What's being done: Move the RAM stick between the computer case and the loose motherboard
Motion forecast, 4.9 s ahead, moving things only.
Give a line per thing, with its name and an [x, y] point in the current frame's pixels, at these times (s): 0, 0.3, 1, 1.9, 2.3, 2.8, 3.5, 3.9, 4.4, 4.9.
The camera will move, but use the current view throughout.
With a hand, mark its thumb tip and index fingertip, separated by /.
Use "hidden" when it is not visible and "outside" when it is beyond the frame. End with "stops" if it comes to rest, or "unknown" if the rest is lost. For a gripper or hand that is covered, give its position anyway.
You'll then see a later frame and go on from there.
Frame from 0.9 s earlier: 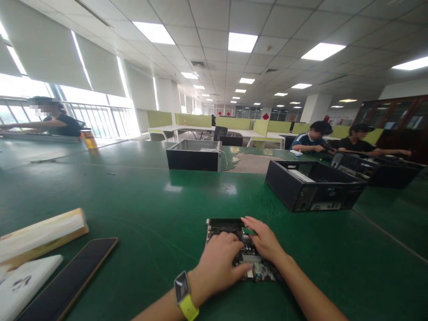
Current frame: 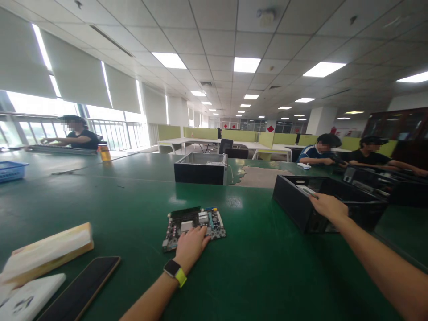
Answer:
loose motherboard: [195, 226] [165, 216] stops
black computer case with blue fan: [328, 204] [327, 202] [312, 244] [275, 270] stops
left hand: [210, 236]/[206, 235] [180, 222]/[178, 220] [253, 209]/[253, 202] [251, 268]/[248, 260] [255, 269]/[253, 259] [242, 270]/[246, 267] unknown
right hand: [309, 194]/[311, 197] [308, 192]/[313, 195] [263, 241]/[265, 233] [271, 256]/[268, 248] [270, 256]/[266, 250] [269, 257]/[269, 247] [270, 247]/[268, 245] [269, 246]/[269, 244] [272, 249]/[270, 243] [273, 250]/[271, 243]

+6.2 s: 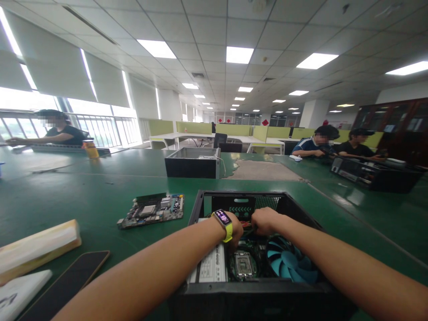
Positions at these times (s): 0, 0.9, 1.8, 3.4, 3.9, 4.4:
left hand: [226, 255]/[228, 246] [226, 258]/[228, 248] [231, 260]/[229, 248] [234, 264]/[233, 245] [235, 263]/[234, 247] [240, 261]/[237, 245]
right hand: [258, 232]/[256, 230] [258, 237]/[255, 230] [259, 232]/[256, 231] [262, 233]/[257, 232] [257, 241]/[256, 231] [258, 228]/[260, 225]

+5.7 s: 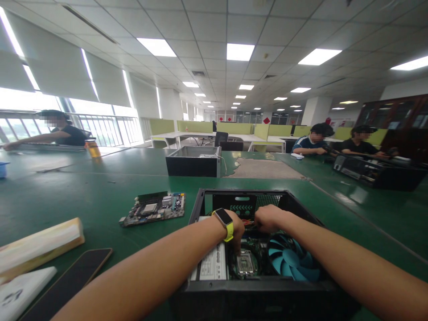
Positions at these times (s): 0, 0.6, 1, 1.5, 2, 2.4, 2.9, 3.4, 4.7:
black computer case with blue fan: [262, 253] [262, 253] [262, 253] [262, 253] [262, 253] [262, 253] [262, 253] [262, 253] [266, 245]
left hand: [238, 260]/[236, 244] [237, 264]/[232, 244] [236, 263]/[232, 245] [235, 262]/[232, 244] [233, 263]/[232, 244] [237, 262]/[236, 240] [236, 262]/[235, 242] [236, 262]/[235, 245] [166, 213]/[163, 210]
right hand: [263, 229]/[260, 228] [261, 228]/[260, 227] [261, 228]/[260, 226] [261, 231]/[260, 226] [262, 229]/[260, 227] [263, 226]/[261, 226] [264, 231]/[260, 228] [263, 233]/[259, 228] [186, 306]/[180, 291]

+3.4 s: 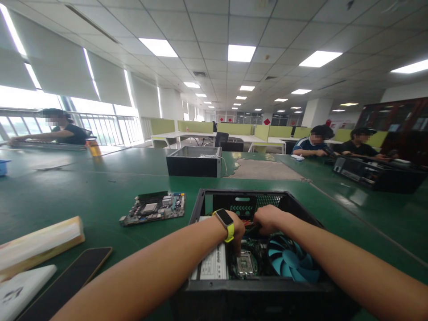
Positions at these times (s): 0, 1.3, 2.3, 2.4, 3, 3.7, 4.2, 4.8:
loose motherboard: [154, 209] [153, 207] [221, 239] [222, 241] [238, 256] stops
black computer case with blue fan: [263, 254] [266, 245] [307, 187] stops
green RAM stick: hidden hidden hidden hidden [242, 218] [249, 225] [245, 224] [245, 224]
left hand: [235, 262]/[234, 245] [166, 212]/[163, 209] [231, 260]/[229, 256] [233, 262]/[231, 256] [265, 313]/[253, 264] [213, 228]/[214, 212] [212, 225]/[216, 226] [211, 226]/[214, 226]
right hand: [263, 233]/[259, 228] [186, 305]/[180, 290] [306, 210]/[297, 202] [301, 211]/[293, 203] [243, 222]/[240, 221] [245, 226]/[245, 221] [243, 226]/[242, 225] [243, 226]/[242, 225]

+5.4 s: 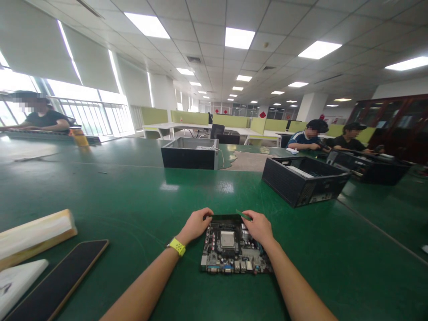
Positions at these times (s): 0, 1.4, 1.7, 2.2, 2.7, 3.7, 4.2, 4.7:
loose motherboard: [235, 246] [235, 246] [234, 246] [207, 219] [156, 202] [154, 199] stops
black computer case with blue fan: [305, 181] [305, 181] [305, 181] [304, 179] [300, 188] [290, 214] [269, 235] [269, 235]
green RAM stick: [244, 215] [245, 214] [246, 213] [285, 173] [278, 182] [255, 208] [259, 201] hidden
left hand: [211, 217]/[213, 218] [229, 223]/[228, 218] [265, 279]/[262, 264] [222, 230]/[222, 227] [168, 206]/[170, 201] [222, 188]/[224, 184] [249, 195]/[250, 195] [255, 228]/[251, 224]
right hand: [243, 216]/[241, 216] [243, 215]/[242, 214] [245, 213]/[243, 213] [284, 175]/[286, 177] unknown

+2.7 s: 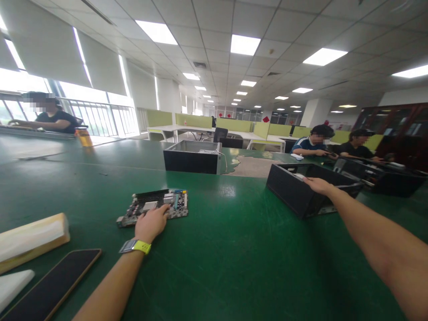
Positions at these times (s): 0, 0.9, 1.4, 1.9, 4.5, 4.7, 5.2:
loose motherboard: [155, 208] [152, 208] [152, 208] [152, 208] [173, 207] [194, 215] [237, 251]
black computer case with blue fan: [312, 200] [302, 230] [280, 257] [280, 257] [311, 197] [311, 192] [309, 189]
green RAM stick: [286, 191] [262, 221] [268, 216] hidden hidden hidden hidden
left hand: [168, 213]/[170, 207] [226, 198]/[229, 193] [255, 206]/[257, 206] [261, 242]/[257, 237] [193, 213]/[188, 210] [211, 225]/[207, 217] [264, 289]/[252, 257]

